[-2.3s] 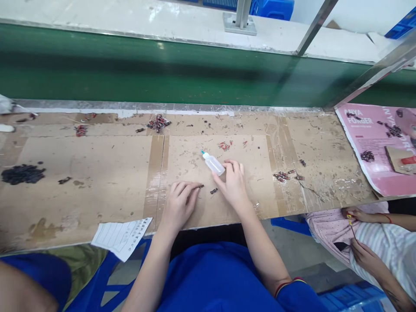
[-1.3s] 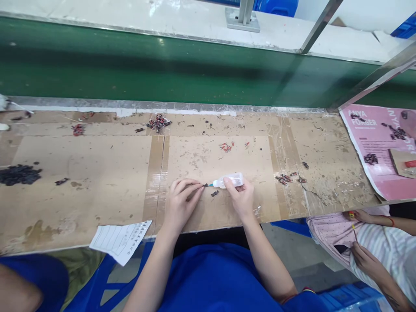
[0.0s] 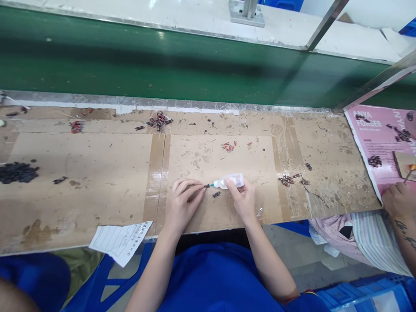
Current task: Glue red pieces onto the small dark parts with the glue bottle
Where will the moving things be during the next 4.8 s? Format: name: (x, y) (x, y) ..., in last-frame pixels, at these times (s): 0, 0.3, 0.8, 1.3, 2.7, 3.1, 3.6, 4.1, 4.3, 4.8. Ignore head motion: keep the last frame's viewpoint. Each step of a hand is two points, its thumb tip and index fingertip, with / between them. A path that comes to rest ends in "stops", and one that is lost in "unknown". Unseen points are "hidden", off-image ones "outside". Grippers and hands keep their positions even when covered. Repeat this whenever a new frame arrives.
glue bottle with blue tip: (229, 182) (231, 181) (253, 175) (256, 183) (259, 184) stops
small dark part: (207, 186) (206, 186) (204, 187) (204, 187) (212, 192) (216, 195) (219, 195) (219, 202) (220, 202) (304, 184)
tiny red piece: hidden hidden hidden (223, 147) (216, 192) (217, 196) (220, 195) (221, 202) (221, 202) (305, 184)
left hand: (203, 188)/(205, 188) (203, 188)/(206, 188) (210, 165)/(211, 165) (220, 148)/(226, 151) (209, 191)/(212, 191) (215, 196)/(216, 196) (218, 199)/(220, 194) (218, 204)/(222, 202) (220, 204)/(222, 202) (204, 190)/(207, 182)
right hand: (226, 179)/(226, 182) (229, 178)/(229, 183) (244, 179)/(260, 176) (244, 185)/(265, 173) (214, 190)/(216, 191) (217, 194)/(217, 195) (222, 196)/(220, 195) (222, 205)/(222, 195) (222, 204)/(223, 198) (303, 186)/(303, 182)

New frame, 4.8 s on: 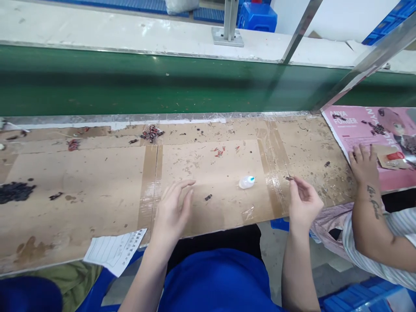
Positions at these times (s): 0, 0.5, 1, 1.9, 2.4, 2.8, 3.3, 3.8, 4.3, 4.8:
glue bottle with blue tip: (246, 182) (246, 182) (241, 182) (231, 189) (231, 190) (232, 188) (231, 189) (242, 185) (255, 175) (251, 174)
left hand: (195, 192)/(198, 184) (206, 196)/(217, 195) (206, 199)/(209, 197) (206, 198)/(206, 192) (206, 198)/(206, 193) (206, 198)/(206, 193) (206, 198)/(207, 193) (206, 198)/(207, 193) (207, 151)/(210, 152) (215, 149)/(216, 152)
right hand: (288, 181)/(289, 177) (239, 188)/(250, 172) (238, 185)/(244, 176) (227, 188)/(229, 191) (226, 188)/(228, 191) (229, 186)/(230, 191) (228, 187)/(230, 191) (242, 182)/(241, 185) (245, 176)/(258, 168) (251, 190)/(268, 177)

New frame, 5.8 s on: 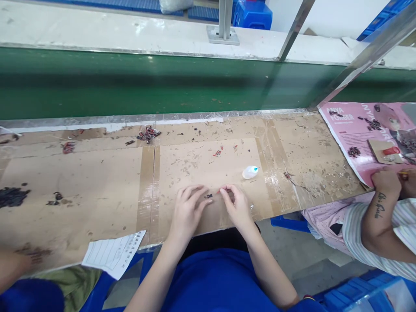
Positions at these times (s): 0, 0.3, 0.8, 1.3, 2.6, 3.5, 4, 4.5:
glue bottle with blue tip: (250, 172) (250, 172) (250, 172) (250, 172) (250, 172) (252, 180) (266, 185) (249, 187)
small dark part: (208, 196) (211, 195) (212, 197) (212, 198) (281, 155) stops
small dark part: (53, 203) (53, 203) (53, 203) (53, 203) (63, 201) (207, 190) (214, 190) (221, 191)
tiny red piece: (221, 190) (214, 194) (213, 197) (213, 198) hidden hidden hidden hidden
left hand: (210, 196)/(209, 191) (207, 195)/(209, 195) (209, 200)/(208, 198) (212, 202)/(212, 200) (87, 190)/(80, 196) (207, 190)/(211, 190) (221, 195)/(227, 195) (218, 193)/(217, 191)
right hand: (220, 190)/(217, 193) (215, 193)/(213, 194) (214, 196)/(211, 197) (214, 199)/(211, 199) (287, 164)/(290, 159) (255, 183)/(246, 180) (267, 184)/(265, 183) (246, 184)/(245, 187)

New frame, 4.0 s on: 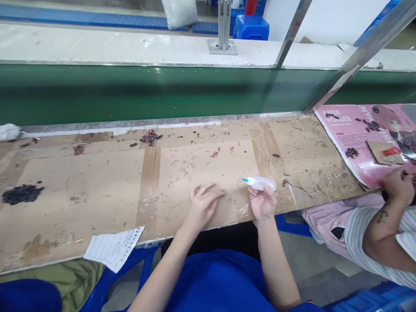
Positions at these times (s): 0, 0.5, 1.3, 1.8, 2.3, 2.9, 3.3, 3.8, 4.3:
glue bottle with blue tip: (260, 184) (244, 186) (239, 186) (240, 186) (246, 184) (245, 176) stops
small dark part: (211, 189) (217, 189) (219, 189) (219, 189) (218, 189) (218, 190) stops
tiny red piece: hidden hidden hidden hidden hidden hidden (213, 155) (221, 186) (227, 187)
left hand: (217, 195)/(224, 194) (215, 192)/(214, 191) (215, 192)/(215, 191) (215, 193)/(215, 192) (215, 193)/(215, 192) (209, 155)/(210, 158) (210, 155)/(212, 158) (218, 184)/(220, 191) (214, 189)/(217, 190)
right hand: (262, 183)/(260, 182) (241, 183)/(241, 186) (235, 184)/(235, 187) (236, 184)/(235, 188) (245, 182)/(243, 184) (235, 178)/(249, 173) (234, 192)/(254, 182) (226, 189)/(222, 188) (229, 189)/(227, 190)

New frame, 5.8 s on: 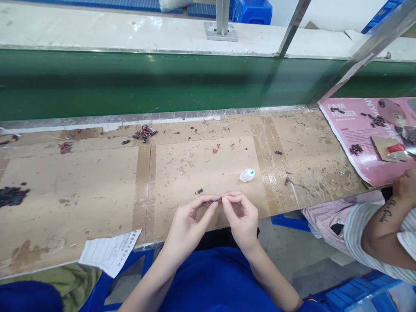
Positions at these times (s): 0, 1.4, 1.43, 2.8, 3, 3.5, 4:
glue bottle with blue tip: (247, 175) (247, 175) (247, 175) (247, 185) (241, 187) (238, 190) (237, 189)
small dark part: (219, 200) (224, 197) (226, 197) (285, 174) stops
small dark part: (199, 192) hidden hidden (214, 197) stops
left hand: (217, 204)/(220, 200) (218, 203)/(215, 185) (215, 199)/(213, 182) (211, 197)/(214, 198) (213, 197)/(215, 195) (211, 197)/(210, 189) (212, 197)/(210, 191)
right hand: (224, 200)/(223, 204) (228, 199)/(223, 194) (233, 198)/(228, 194) (244, 186)/(244, 184) (239, 185)/(239, 190) (233, 188)/(234, 193) (233, 187)/(233, 191)

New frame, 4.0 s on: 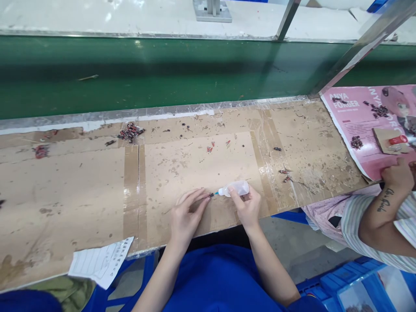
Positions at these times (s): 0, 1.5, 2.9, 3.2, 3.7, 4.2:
glue bottle with blue tip: (234, 189) (247, 174) (239, 164) stops
small dark part: (211, 195) (209, 196) (210, 197) (210, 197) (216, 199) (216, 218)
tiny red piece: hidden (212, 145) (218, 192) (213, 196) (216, 198) (218, 210)
left hand: (208, 198)/(206, 191) (210, 148)/(212, 149) (207, 197)/(211, 196) (208, 199)/(211, 195) (219, 202)/(215, 198) (222, 218)/(219, 214)
right hand: (229, 187)/(230, 191) (239, 174)/(255, 171) (222, 193)/(217, 191) (217, 195)/(213, 197) (218, 197)/(215, 198) (221, 217)/(219, 204)

